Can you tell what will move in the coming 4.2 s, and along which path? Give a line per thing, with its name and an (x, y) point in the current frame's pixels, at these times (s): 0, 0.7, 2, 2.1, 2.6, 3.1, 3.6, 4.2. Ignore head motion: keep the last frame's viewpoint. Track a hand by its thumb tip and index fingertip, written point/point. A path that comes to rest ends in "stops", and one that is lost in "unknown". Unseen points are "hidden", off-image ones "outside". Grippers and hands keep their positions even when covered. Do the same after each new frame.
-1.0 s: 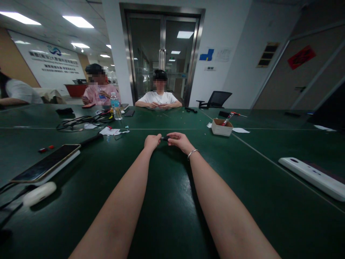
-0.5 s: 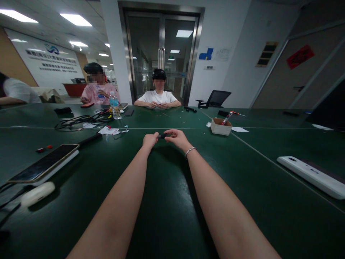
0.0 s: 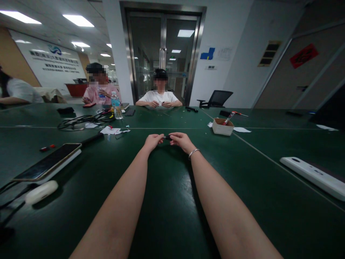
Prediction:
left hand: (164, 135)/(163, 140) (164, 136)/(165, 136) (164, 137)/(167, 138) stops

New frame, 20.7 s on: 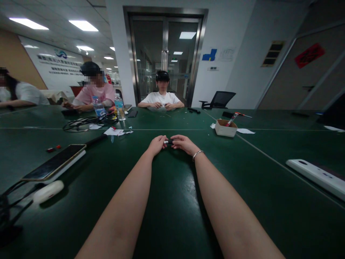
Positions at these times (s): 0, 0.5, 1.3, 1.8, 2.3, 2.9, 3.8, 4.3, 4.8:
left hand: (166, 138)/(168, 140) (167, 138)/(167, 140) (166, 138)/(167, 139) (167, 140)/(166, 140) (166, 140)/(166, 141) (167, 138)/(165, 144) (166, 136)/(164, 146) (167, 137)/(166, 144) (167, 138)/(167, 141)

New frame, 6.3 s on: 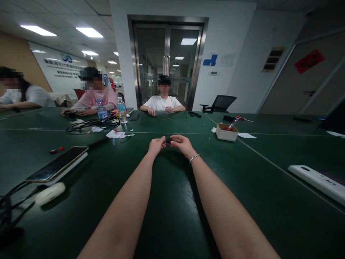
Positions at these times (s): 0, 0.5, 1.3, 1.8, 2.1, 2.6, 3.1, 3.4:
left hand: (165, 136)/(166, 144) (169, 140)/(169, 141) (168, 142)/(169, 142) (169, 144)/(169, 140) (170, 145)/(169, 140) (169, 143)/(168, 140) (169, 141)/(168, 142) (168, 141)/(169, 143)

